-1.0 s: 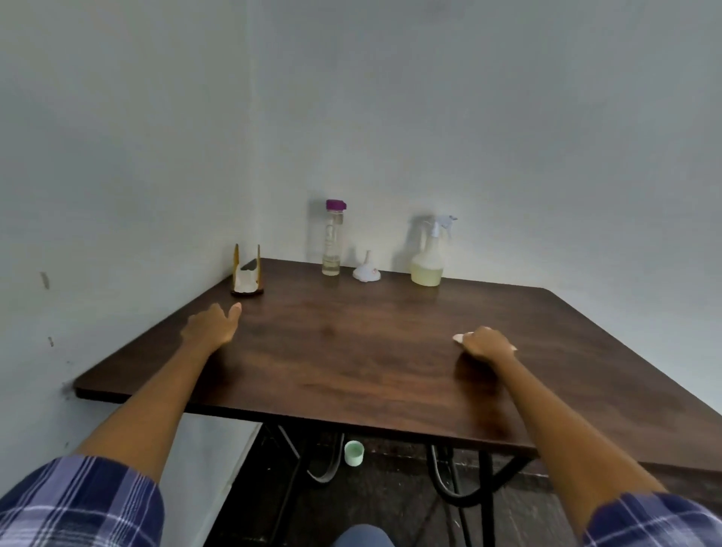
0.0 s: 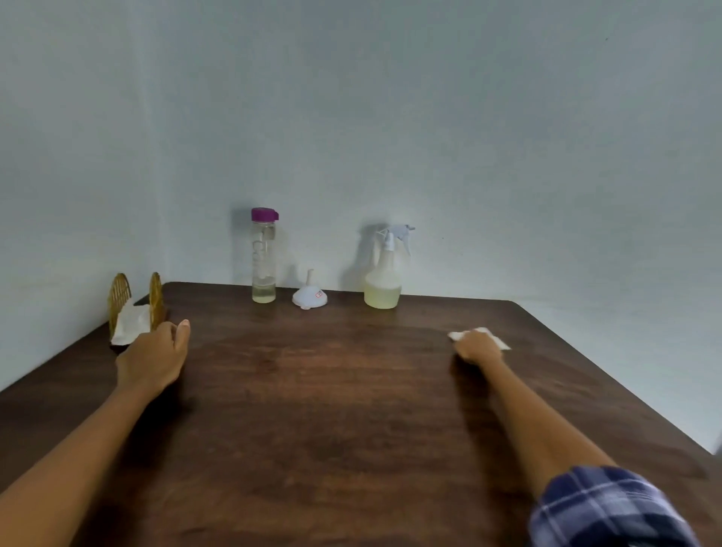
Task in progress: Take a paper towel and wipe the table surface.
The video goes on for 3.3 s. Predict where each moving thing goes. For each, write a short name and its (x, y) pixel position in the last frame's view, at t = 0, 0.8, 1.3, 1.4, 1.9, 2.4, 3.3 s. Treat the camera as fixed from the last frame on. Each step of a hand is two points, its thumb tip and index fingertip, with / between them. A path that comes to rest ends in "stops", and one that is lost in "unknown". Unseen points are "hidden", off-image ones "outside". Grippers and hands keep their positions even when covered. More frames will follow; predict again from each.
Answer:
white paper towel: (479, 338) (176, 447) (535, 468) (449, 474) (342, 522) (383, 541) outside
left hand: (184, 319)/(176, 347) (110, 367)/(102, 404) (65, 401)/(73, 442) (40, 414)/(50, 454) (35, 441)/(46, 480) (231, 426)/(225, 461) outside
right hand: (460, 339)/(462, 344) (157, 485)/(157, 460) (497, 469)/(499, 466) (413, 484)/(419, 475) outside/(334, 527) outside outside

